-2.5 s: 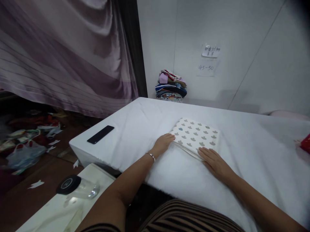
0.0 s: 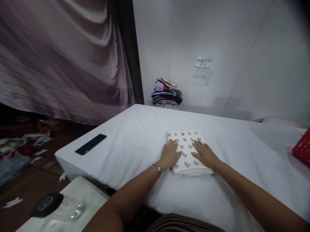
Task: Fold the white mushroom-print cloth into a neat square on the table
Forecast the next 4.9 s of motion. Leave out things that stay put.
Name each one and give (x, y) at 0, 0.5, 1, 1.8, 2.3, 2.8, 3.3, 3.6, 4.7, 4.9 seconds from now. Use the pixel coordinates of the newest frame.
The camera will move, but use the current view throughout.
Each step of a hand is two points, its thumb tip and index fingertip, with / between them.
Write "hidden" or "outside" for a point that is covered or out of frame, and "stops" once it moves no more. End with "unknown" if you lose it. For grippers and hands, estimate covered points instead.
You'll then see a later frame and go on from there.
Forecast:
white mushroom-print cloth: (188, 151) (193, 151) (196, 155) (194, 157) (193, 157) (193, 157) (195, 159) stops
left hand: (181, 152)/(179, 144) (175, 147)/(168, 143) (177, 144)/(169, 139) (179, 157)/(173, 151) (178, 160)/(173, 154) (177, 166)/(173, 164) (174, 165)/(173, 168) (169, 159)/(172, 160) (173, 162)/(173, 166) (171, 162)/(172, 165)
right hand: (193, 152)/(192, 142) (205, 145)/(208, 143) unknown

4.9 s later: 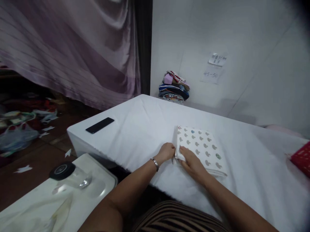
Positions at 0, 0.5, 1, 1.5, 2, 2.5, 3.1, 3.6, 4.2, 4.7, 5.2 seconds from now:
white mushroom-print cloth: (199, 150) (198, 147) (194, 148) (195, 148) (195, 149) (194, 132) (195, 129) stops
left hand: (174, 151)/(175, 154) (179, 141)/(175, 145) (179, 140)/(176, 140) (186, 139)/(184, 134) (184, 134)/(177, 133) (186, 121)/(180, 117) (191, 139)/(193, 138) (191, 139)/(193, 137) (190, 136)/(193, 137) (189, 138)/(193, 139) (189, 139)/(192, 140)
right hand: (183, 160)/(179, 149) (179, 164)/(178, 149) (200, 150)/(200, 143) (202, 142)/(204, 136) (208, 142)/(214, 138) (207, 129)/(210, 127) (206, 143)/(204, 140) (207, 142)/(203, 140) (204, 143)/(201, 142) stops

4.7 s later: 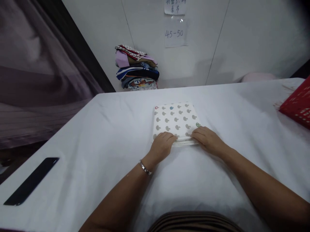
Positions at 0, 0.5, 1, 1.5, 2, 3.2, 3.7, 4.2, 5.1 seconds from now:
left hand: (172, 140)/(177, 139) (172, 141)/(177, 140) (176, 142)/(176, 143) (177, 145)/(176, 143) (175, 144)/(175, 142) (176, 147)/(176, 144) (177, 147)/(177, 144) (177, 143)/(173, 145) (165, 136)/(165, 127)
right hand: (195, 137)/(190, 139) (194, 139)/(190, 141) (196, 138)/(189, 140) (194, 142)/(190, 142) (195, 139)/(191, 141) (195, 146)/(192, 144) (197, 144)/(194, 145) (193, 144)/(195, 149) (179, 139)/(174, 130)

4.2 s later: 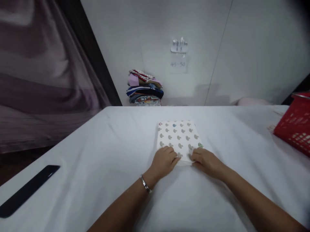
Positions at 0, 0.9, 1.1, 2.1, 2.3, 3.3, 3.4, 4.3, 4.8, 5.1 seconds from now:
white mushroom-print cloth: (179, 140) (177, 143) (179, 141) (176, 143) (179, 142) (178, 140) (178, 140) (179, 142) (180, 143) (188, 153)
left hand: (179, 158)/(175, 160) (168, 150)/(168, 141) (168, 150)/(168, 142) (169, 151)/(167, 142) (168, 151)/(168, 142) (176, 152)/(176, 148) (180, 157)/(180, 153) (160, 143)/(156, 143) (163, 146)/(157, 145) (170, 159)/(160, 153)
right hand: (195, 160)/(197, 165) (181, 154)/(177, 145) (185, 140)/(187, 132) (160, 128)/(161, 123) (176, 127)/(180, 122) (209, 156)/(209, 160) (207, 159)/(207, 157) (209, 154)/(204, 151) (201, 147)/(200, 144) (211, 158)/(210, 146)

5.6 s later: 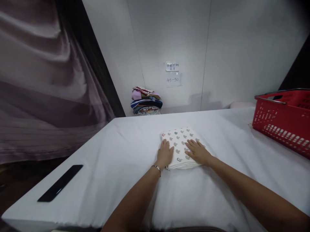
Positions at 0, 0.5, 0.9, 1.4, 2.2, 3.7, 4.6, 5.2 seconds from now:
white mushroom-print cloth: (181, 148) (184, 147) (185, 147) (185, 147) (185, 147) (189, 153) (189, 157) (189, 157)
left hand: (172, 147)/(169, 142) (169, 140)/(165, 137) (168, 146)/(162, 146) (169, 145)/(162, 144) (169, 141)/(163, 141) (172, 149)/(166, 149) (174, 153)/(175, 157) unknown
right hand: (186, 153)/(185, 144) (187, 152)/(186, 144) (173, 166)/(170, 161) (173, 171)/(169, 169) (194, 139)/(197, 143) (200, 145)/(202, 142) (189, 148)/(186, 139) (187, 146)/(185, 138)

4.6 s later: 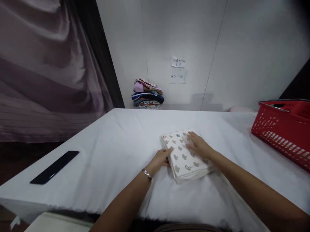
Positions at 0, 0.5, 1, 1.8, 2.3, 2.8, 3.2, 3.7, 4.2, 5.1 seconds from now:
white mushroom-print cloth: (187, 154) (187, 154) (190, 153) (179, 145) (182, 143) (182, 143) (182, 143) (181, 144) (180, 143) (175, 137)
right hand: (188, 145)/(186, 136) (186, 143)/(185, 135) (193, 136)/(196, 133) (182, 132)/(182, 127) (175, 154)/(171, 147) (176, 167)/(171, 157) (171, 164)/(168, 158) (172, 165)/(168, 160) (174, 168)/(167, 160) (185, 144)/(177, 134)

